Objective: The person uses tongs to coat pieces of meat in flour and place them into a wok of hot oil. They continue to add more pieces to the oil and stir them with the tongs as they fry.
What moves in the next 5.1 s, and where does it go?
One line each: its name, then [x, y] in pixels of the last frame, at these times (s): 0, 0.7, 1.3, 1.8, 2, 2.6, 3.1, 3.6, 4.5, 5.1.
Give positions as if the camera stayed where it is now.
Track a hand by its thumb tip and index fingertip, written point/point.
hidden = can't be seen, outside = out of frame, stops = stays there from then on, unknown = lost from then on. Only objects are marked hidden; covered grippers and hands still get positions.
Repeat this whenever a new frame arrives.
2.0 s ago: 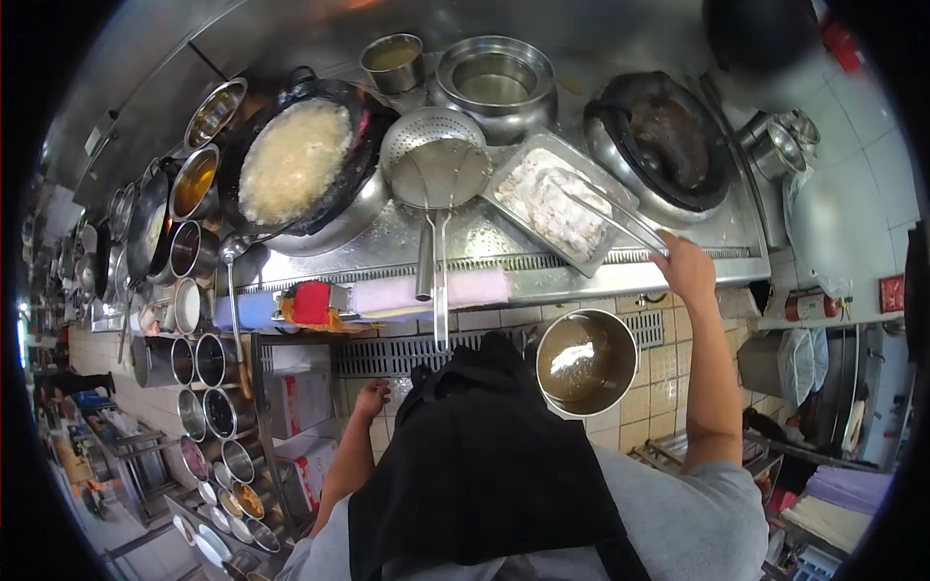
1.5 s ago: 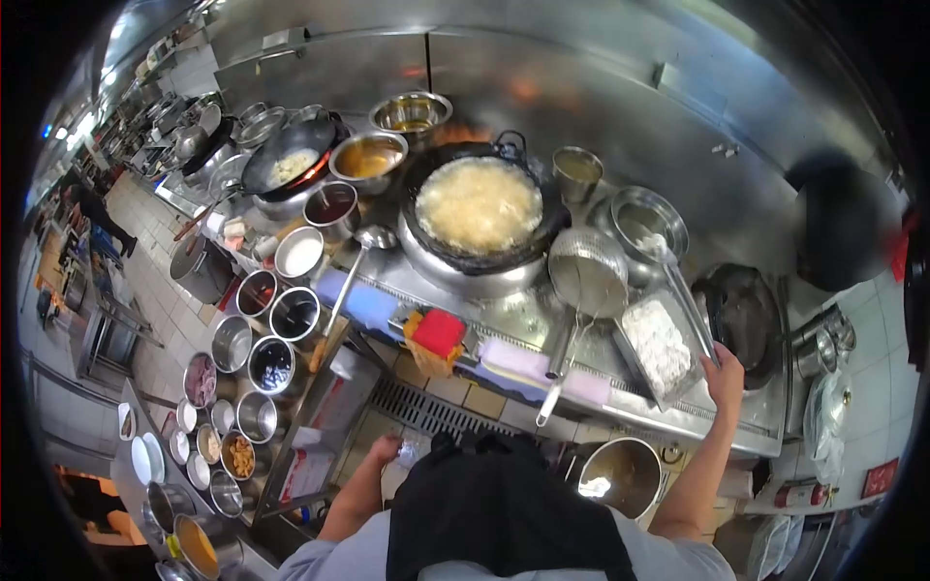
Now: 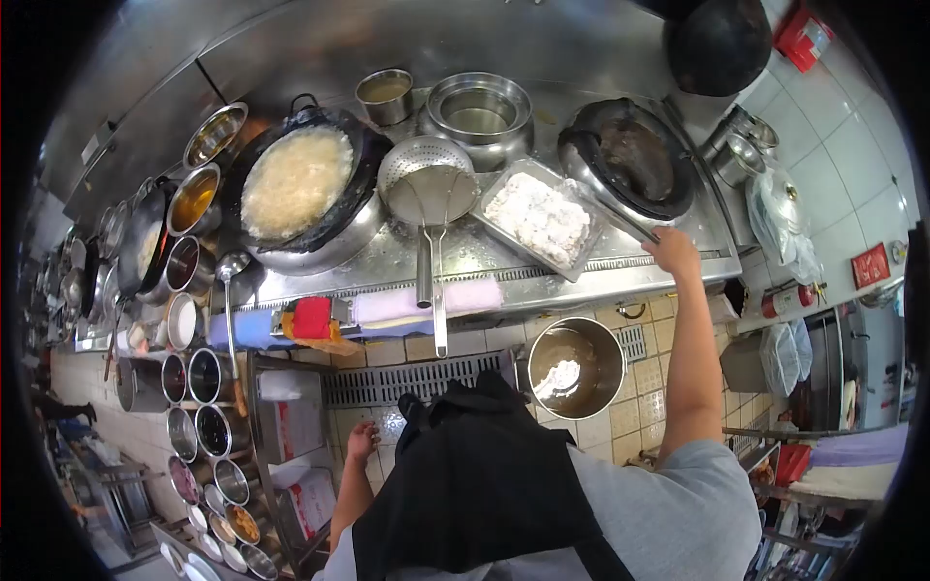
metal tongs: [622, 218] [394, 133] [543, 158] [611, 234] [615, 226] [382, 117] [403, 94] [565, 232] [356, 149] [299, 168]
floured meat piece: [571, 187] [326, 131] hidden hidden hidden hidden hidden hidden hidden hidden
floured meat piece: hidden hidden hidden [574, 218] [573, 210] [329, 121] hidden hidden hidden hidden
floured meat piece: hidden hidden hidden hidden hidden hidden hidden hidden [278, 165] [242, 205]
left hand: [370, 423]/[373, 419] [359, 446]/[363, 445] [378, 446]/[380, 444] [371, 395]/[372, 392] [376, 413]/[379, 411] [360, 458]/[364, 457] [351, 462]/[355, 460] [324, 388]/[328, 387] [336, 438]/[341, 439] [330, 466]/[334, 467]
right hand: [645, 242]/[654, 230] [445, 146]/[450, 129] [576, 198]/[587, 178] [638, 253]/[650, 244] [645, 245]/[656, 235] [424, 123]/[432, 109] [446, 115]/[458, 105] [593, 253]/[611, 238] [405, 159]/[409, 138] [329, 174]/[340, 152]

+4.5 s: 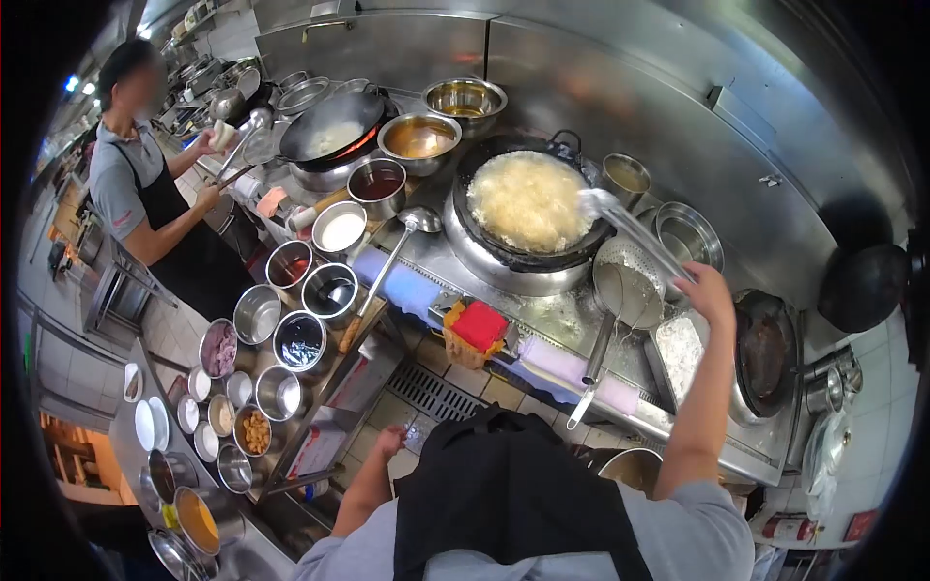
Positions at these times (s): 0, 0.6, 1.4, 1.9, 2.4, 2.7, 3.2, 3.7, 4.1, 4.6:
metal tongs: [644, 240] [596, 217] [569, 172] [688, 258] [688, 232] [607, 229] [652, 281] [567, 269] [650, 303] [715, 371]
floured meat piece: [589, 202] [521, 199] hidden hidden hidden hidden hidden hidden hidden hidden
floured meat piece: hidden hidden hidden hidden [651, 222] [561, 215] hidden hidden hidden hidden
left hand: [404, 426]/[406, 429] [377, 443]/[378, 445] [401, 455]/[402, 456] [416, 448]/[417, 447] [428, 437]/[430, 436] [414, 447]/[417, 448] [392, 468]/[392, 469] [420, 439]/[422, 437] [439, 507]/[439, 498] [470, 447]/[470, 442]
right hand: [677, 279]/[683, 263] [622, 245]/[634, 232] [594, 191]/[606, 184] [713, 273]/[720, 272] [719, 248]/[723, 242] [648, 248]/[651, 236] [663, 331]/[671, 324] [586, 313]/[599, 294] [655, 351]/[661, 342] [728, 403]/[739, 389]

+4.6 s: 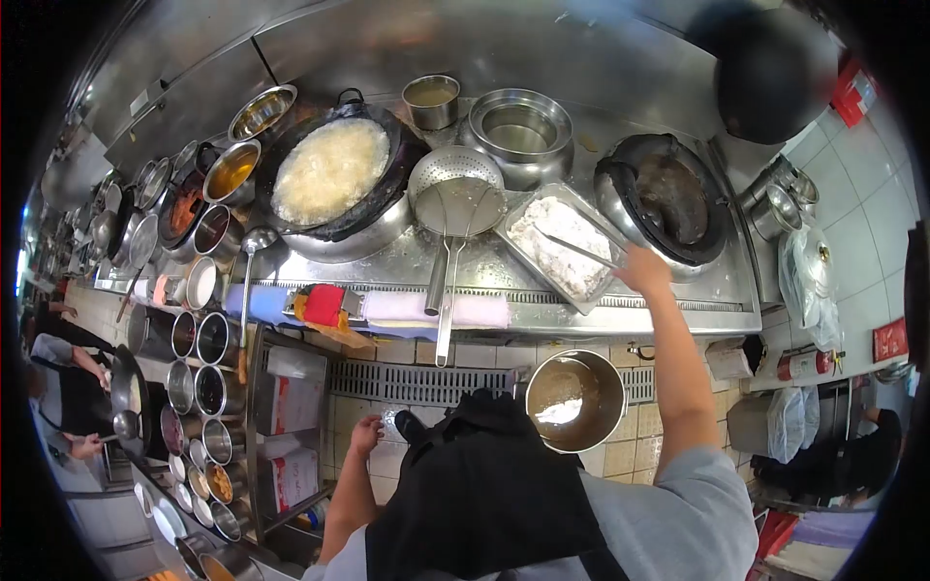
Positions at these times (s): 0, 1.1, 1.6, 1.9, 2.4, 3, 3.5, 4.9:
metal tongs: [584, 240] [617, 280] [565, 208] [382, 186] [381, 171] [561, 256] [451, 165] [594, 329]
floured meat piece: hidden [577, 256] [493, 183] [317, 181] hidden hidden hidden hidden
floured meat piece: hidden hidden hidden hidden hidden [528, 241] [375, 148] hidden
left hand: [378, 419]/[380, 414] [391, 417]/[395, 414] [372, 445]/[373, 440] [361, 460]/[363, 457] [366, 472]/[368, 471] [358, 431]/[362, 428] [354, 473]/[358, 473] [398, 396]/[399, 402]
right hand: [619, 269]/[630, 247] [651, 309]/[659, 288] [614, 248]/[615, 221] [425, 199]/[428, 176] [429, 206]/[441, 189] [590, 281]/[604, 269] [503, 198]/[513, 173] [561, 378]/[583, 365]

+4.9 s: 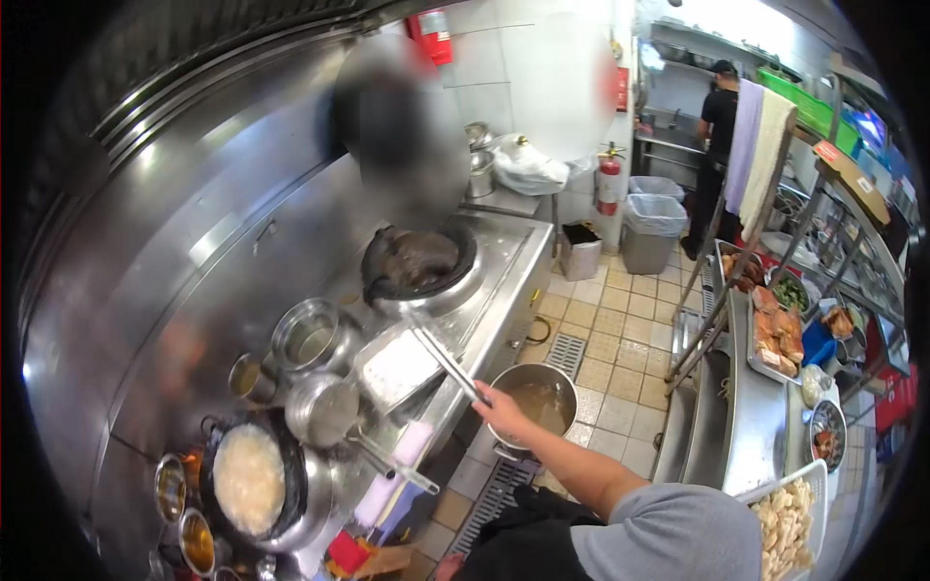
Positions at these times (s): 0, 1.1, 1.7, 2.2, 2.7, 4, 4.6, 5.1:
metal tongs: [450, 365] [449, 379] [432, 334] [340, 393] [279, 475] [319, 371] [251, 478] [401, 349]
floured meat piece: hidden hidden [393, 340] [273, 406] [245, 512] hidden hidden hidden
left hand: [457, 544]/[465, 547] [433, 538]/[438, 545] [443, 575]/[446, 576] outside outside outside outside outside
right hand: [475, 403]/[476, 384] [483, 409]/[485, 390] [468, 334]/[466, 320] [385, 398]/[381, 381] [314, 477]/[305, 462] [362, 364]/[352, 346] [284, 472]/[277, 463] [431, 350]/[435, 335]

